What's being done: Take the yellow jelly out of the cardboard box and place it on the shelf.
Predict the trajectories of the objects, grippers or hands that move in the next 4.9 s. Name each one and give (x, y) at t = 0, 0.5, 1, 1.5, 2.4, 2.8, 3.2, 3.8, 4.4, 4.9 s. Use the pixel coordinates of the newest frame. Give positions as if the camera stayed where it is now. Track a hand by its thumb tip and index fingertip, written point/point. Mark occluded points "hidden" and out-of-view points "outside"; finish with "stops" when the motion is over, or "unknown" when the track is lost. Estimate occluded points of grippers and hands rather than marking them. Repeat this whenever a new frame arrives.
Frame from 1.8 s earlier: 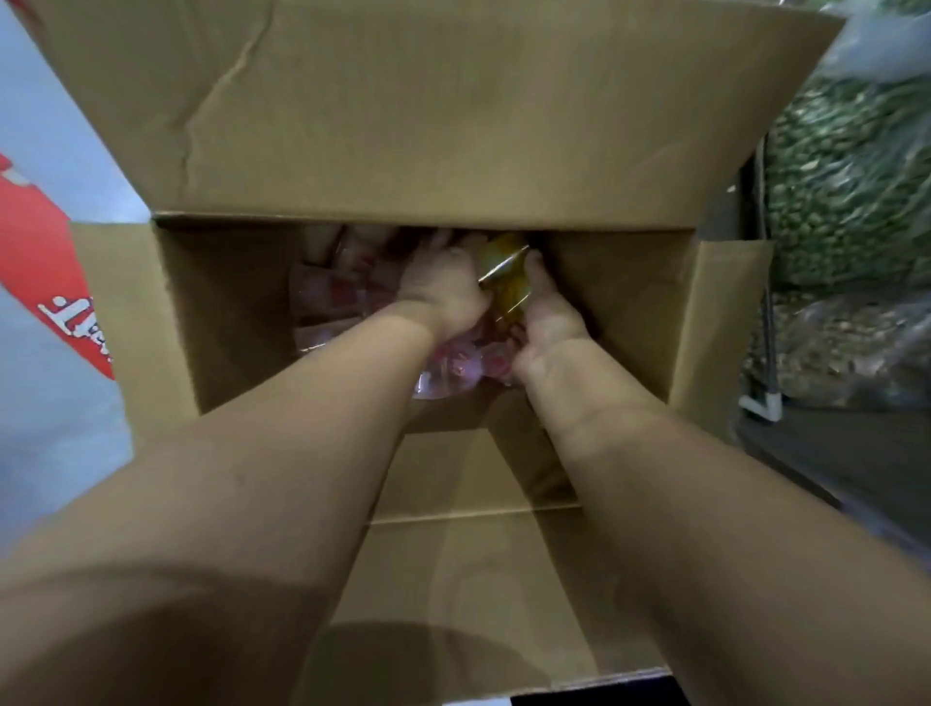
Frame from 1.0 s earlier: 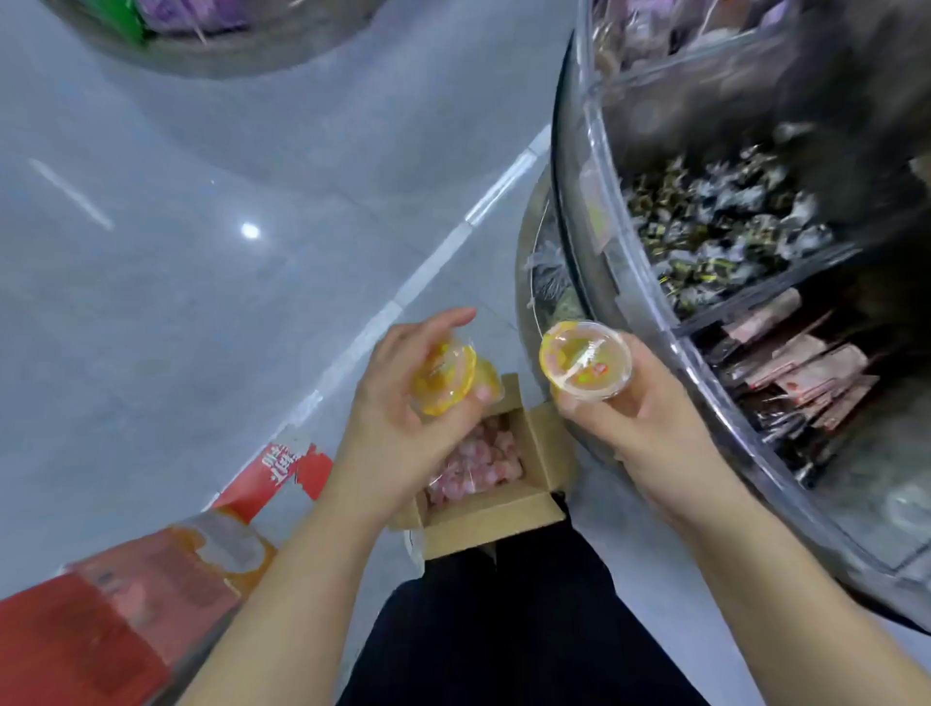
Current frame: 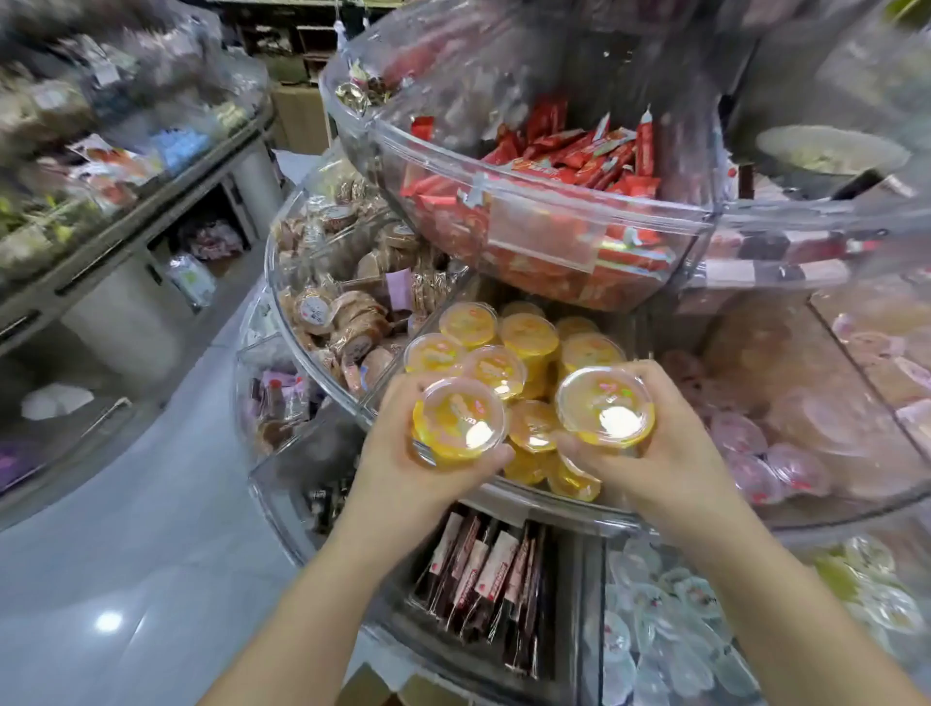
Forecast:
yellow jelly cup: (460, 419) (551, 401) (531, 380) (544, 379) (544, 394) stops
yellow jelly cup: (604, 408) (634, 412) (621, 417) (633, 413) (616, 414) stops
left hand: (514, 453)/(482, 398) (580, 448)/(576, 357) (579, 424)/(574, 363) (582, 420)/(583, 362) (546, 426)/(568, 364) (526, 423)/(573, 371) (518, 426)/(547, 377) (534, 438)/(533, 389) (286, 535)/(291, 510) outside
right hand: (549, 447)/(579, 388) (597, 441)/(626, 379) (587, 447)/(618, 385) (598, 445)/(630, 387) (586, 452)/(614, 386) (586, 453)/(620, 383) (588, 462)/(621, 382) (586, 453)/(616, 399) (317, 604)/(310, 583) outside

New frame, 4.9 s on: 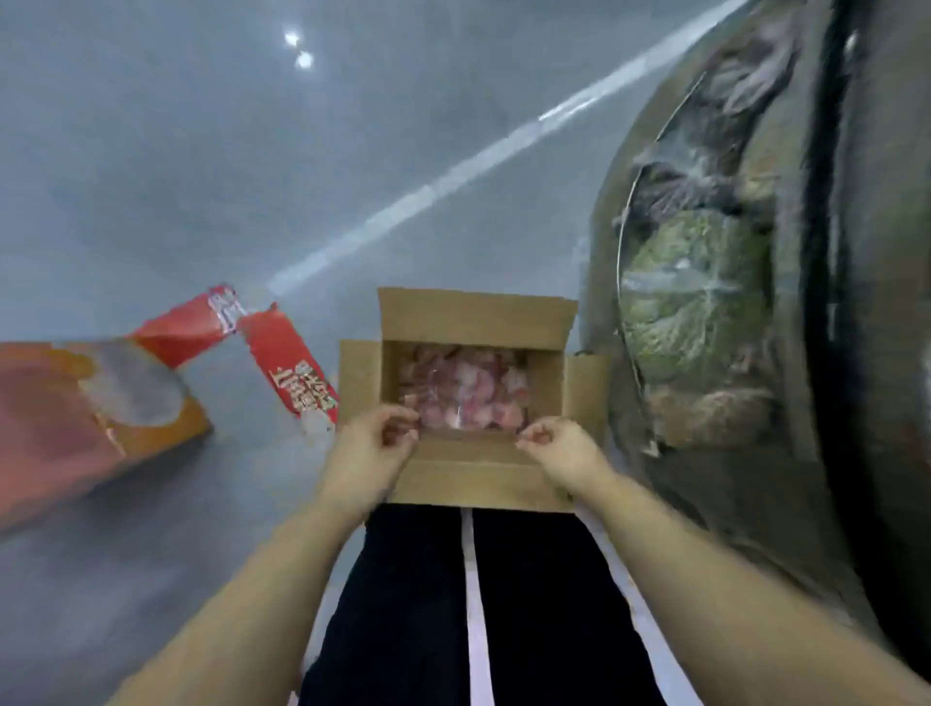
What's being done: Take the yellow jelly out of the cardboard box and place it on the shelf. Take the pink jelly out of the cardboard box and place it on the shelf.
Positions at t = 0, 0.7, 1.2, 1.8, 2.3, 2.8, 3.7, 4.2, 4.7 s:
pink jelly cup: hidden (468, 370) (605, 424) hidden hidden hidden hidden hidden hidden
left hand: (414, 440)/(425, 426) (419, 386)/(417, 375) (519, 461)/(501, 369) unknown
right hand: (515, 448)/(516, 449) (466, 381)/(471, 364) (641, 406)/(585, 399) unknown

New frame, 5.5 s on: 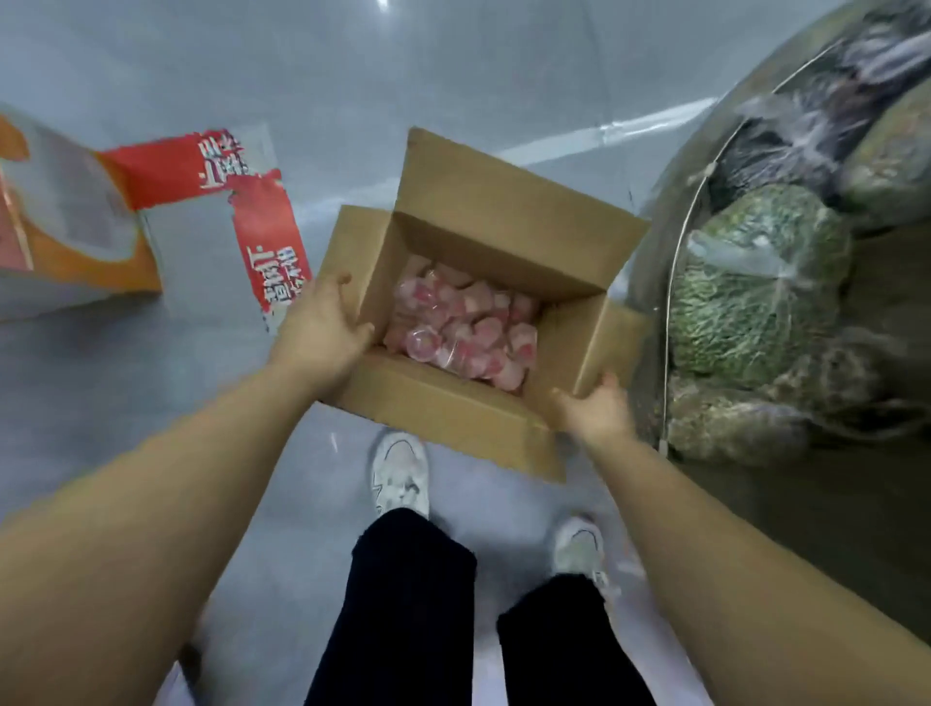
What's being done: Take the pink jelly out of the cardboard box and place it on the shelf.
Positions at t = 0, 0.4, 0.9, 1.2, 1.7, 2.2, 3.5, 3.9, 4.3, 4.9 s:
open cardboard box: (473, 320) (467, 339) (479, 473) (485, 509) (498, 499) stops
left hand: (367, 326)/(343, 283) (355, 348)/(350, 319) (378, 527)/(367, 508) (389, 553)/(364, 518) (459, 510)/(439, 493) (452, 493)/(440, 487) unknown
right hand: (551, 391)/(595, 377) (570, 383)/(570, 355) (591, 471)/(585, 430) (585, 506)/(607, 466) (524, 480)/(521, 461) (492, 495)/(503, 476) unknown

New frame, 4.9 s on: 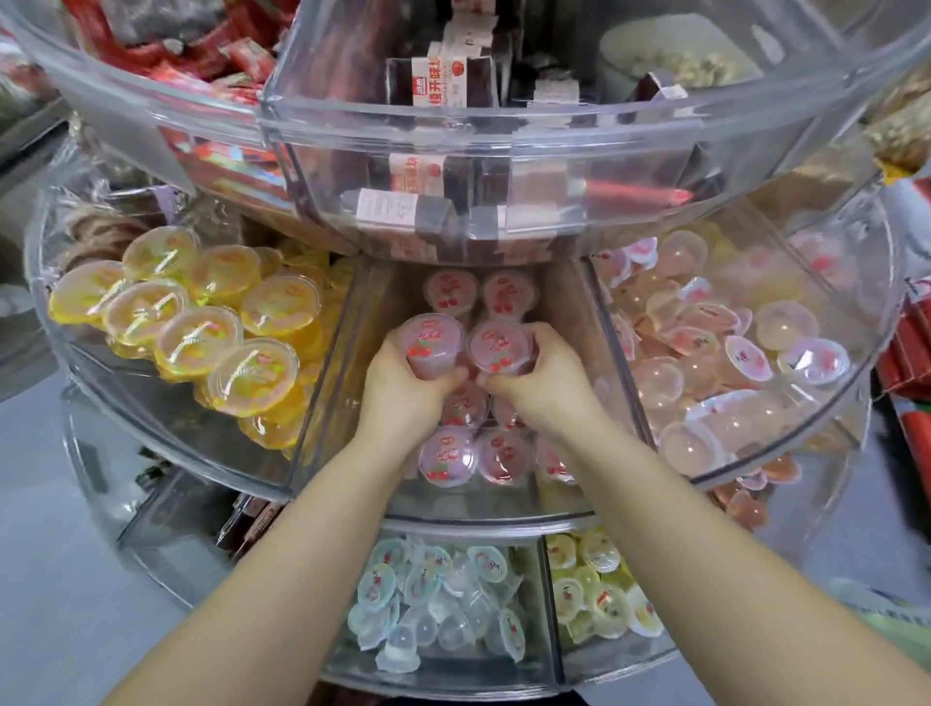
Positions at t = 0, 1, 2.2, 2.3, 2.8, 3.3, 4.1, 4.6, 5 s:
pink jelly cup: (500, 346) (485, 338) stops
pink jelly cup: hidden hidden hidden hidden hidden hidden (368, 697) outside outside
left hand: (469, 365)/(437, 325) (438, 366)/(436, 331) (422, 338)/(430, 333) (416, 338)/(425, 336) (179, 661)/(170, 629) outside outside outside outside
right hand: (472, 374)/(498, 336) (464, 362)/(481, 336) (459, 362)/(474, 345) (465, 368)/(480, 342) (216, 667)/(202, 661) outside outside/(359, 691) outside outside

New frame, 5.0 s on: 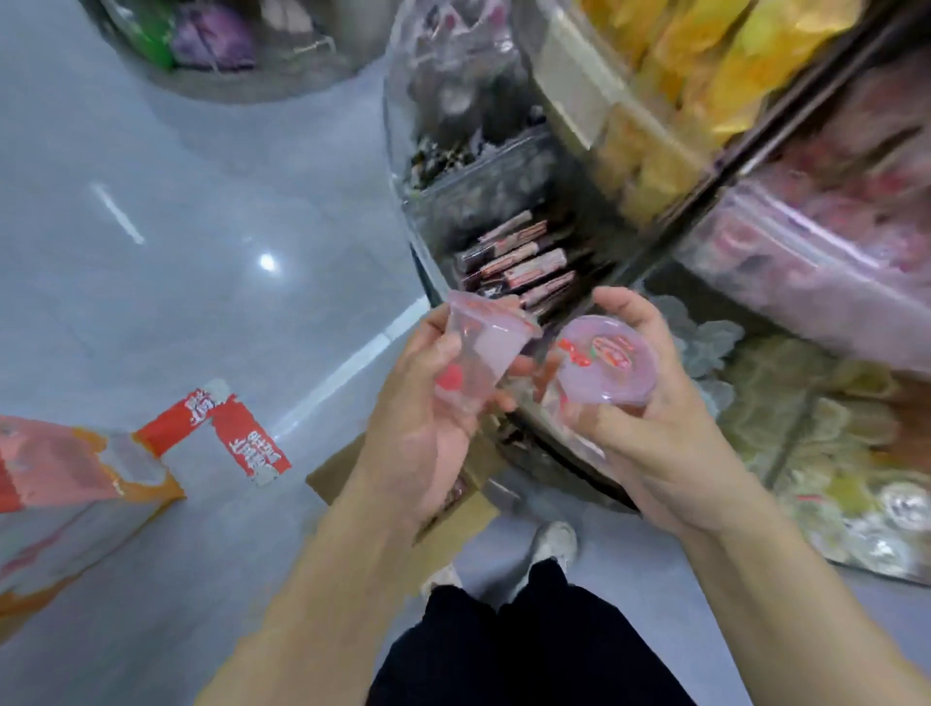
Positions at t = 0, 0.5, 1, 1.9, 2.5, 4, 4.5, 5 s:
pink jelly cup: (477, 346) outside outside (920, 162) (886, 170) (854, 153) (852, 136) (861, 131)
pink jelly cup: (602, 364) outside outside outside outside outside stops
left hand: (491, 352)/(489, 319) outside outside outside (888, 213)/outside (850, 174)/(792, 158) (863, 178)/(904, 151) (854, 179)/(899, 140)
right hand: (555, 416)/(585, 304) outside outside outside outside (900, 149)/(898, 139) (868, 139)/(872, 146) (900, 139)/(895, 167)

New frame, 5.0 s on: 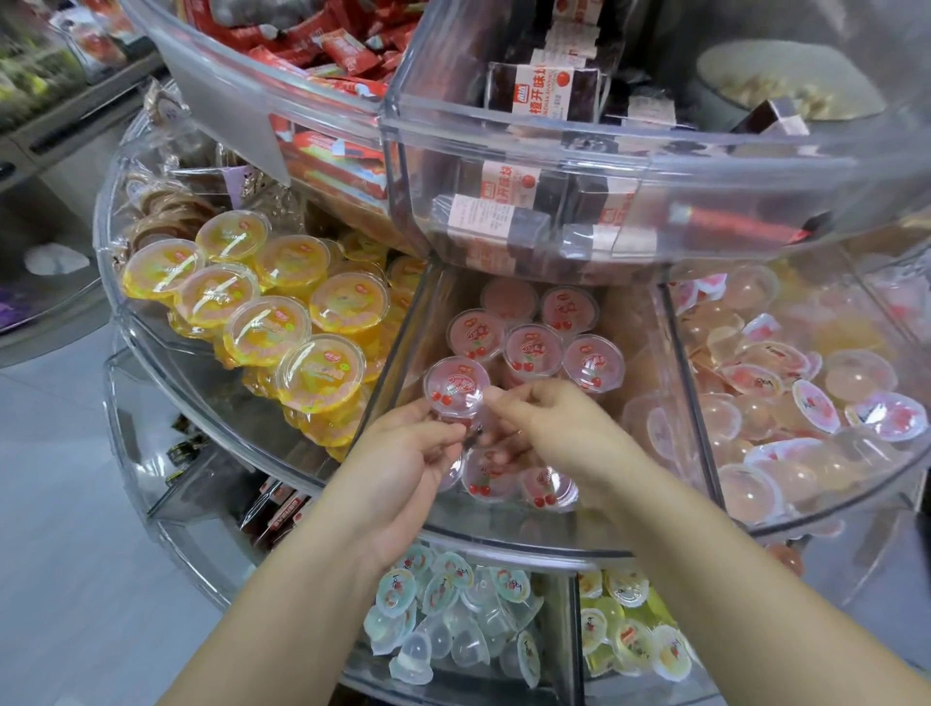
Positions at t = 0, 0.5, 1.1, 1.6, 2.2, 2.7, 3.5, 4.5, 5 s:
pink jelly cup: hidden hidden hidden hidden hidden hidden hidden outside (546, 497)
pink jelly cup: hidden hidden hidden hidden hidden hidden (364, 704) outside (694, 482)
left hand: (461, 436)/(478, 395) (463, 439)/(450, 383) (467, 458)/(443, 392) (451, 448)/(433, 395) outside outside outside outside (623, 551)/(566, 453)
right hand: (476, 396)/(480, 423) (481, 362)/(457, 313) (471, 372)/(461, 314) (517, 368)/(484, 312) outside outside outside/(362, 699) outside/(310, 695) (630, 542)/(652, 429)

